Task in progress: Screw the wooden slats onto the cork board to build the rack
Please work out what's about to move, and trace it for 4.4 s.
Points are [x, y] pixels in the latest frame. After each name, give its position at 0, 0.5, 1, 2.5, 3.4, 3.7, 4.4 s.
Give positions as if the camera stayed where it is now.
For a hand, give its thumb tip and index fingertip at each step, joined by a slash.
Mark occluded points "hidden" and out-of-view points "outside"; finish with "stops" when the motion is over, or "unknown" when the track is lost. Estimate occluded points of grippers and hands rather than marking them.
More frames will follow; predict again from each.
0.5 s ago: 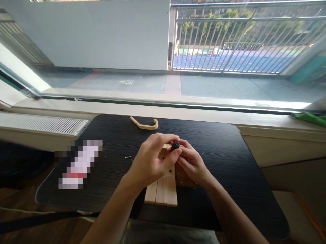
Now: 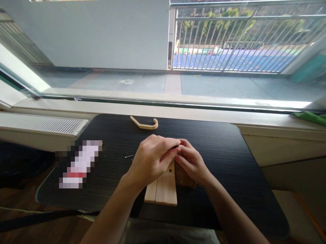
left hand: [177, 150]/[180, 145] [172, 149]/[177, 145] [172, 149]/[176, 145] [171, 149]/[180, 139] [182, 148]/[185, 143] [183, 151]/[176, 149] [181, 145]/[175, 148]
right hand: [174, 154]/[169, 154] [175, 154]/[168, 151] [175, 154]/[169, 151] [177, 156]/[173, 144] [172, 154]/[169, 156] stops

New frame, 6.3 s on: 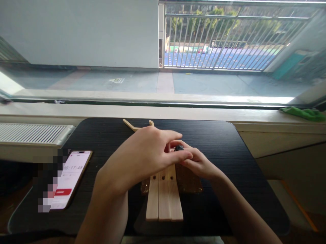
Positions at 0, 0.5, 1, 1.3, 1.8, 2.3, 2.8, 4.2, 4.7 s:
left hand: [189, 152]/[184, 146] [193, 151]/[167, 154] [188, 147]/[179, 155] [184, 146]/[175, 155] [183, 146]/[177, 154] [182, 150]/[177, 155] [182, 149]/[176, 155] [184, 155]/[169, 154] [188, 151]/[174, 153]
right hand: [176, 159]/[171, 161] [175, 158]/[168, 159] [176, 159]/[168, 156] [176, 159]/[168, 156] [176, 160]/[170, 162] [174, 160]/[170, 163] [174, 160]/[170, 163] [175, 163]/[177, 163] [174, 160]/[173, 155]

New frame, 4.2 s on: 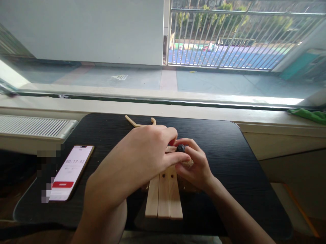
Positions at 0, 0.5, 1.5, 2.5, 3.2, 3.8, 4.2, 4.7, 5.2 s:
left hand: [186, 153]/[170, 152] [190, 149]/[175, 151] [183, 150]/[177, 154] [180, 152]/[173, 158] [192, 154]/[169, 161] [186, 153]/[177, 163] [186, 153]/[179, 162] [182, 153]/[175, 161] [184, 154]/[169, 161]
right hand: [176, 161]/[178, 161] [175, 158]/[175, 153] [176, 161]/[173, 162] [172, 159]/[176, 160] [177, 159]/[186, 162] [182, 160]/[181, 163] [175, 161]/[178, 163] [174, 159]/[186, 160] [173, 158]/[183, 158]

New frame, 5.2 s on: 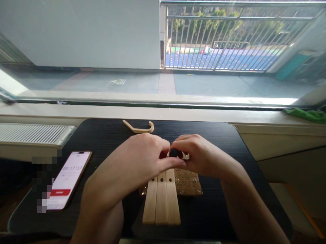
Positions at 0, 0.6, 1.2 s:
small black screwdriver: [174, 153] [167, 152] [179, 155]
left hand: [180, 158]/[166, 166] [177, 151]/[167, 157] [187, 157]/[177, 161]
right hand: [170, 162]/[179, 162] [173, 163]/[178, 164] [176, 164]/[184, 169]

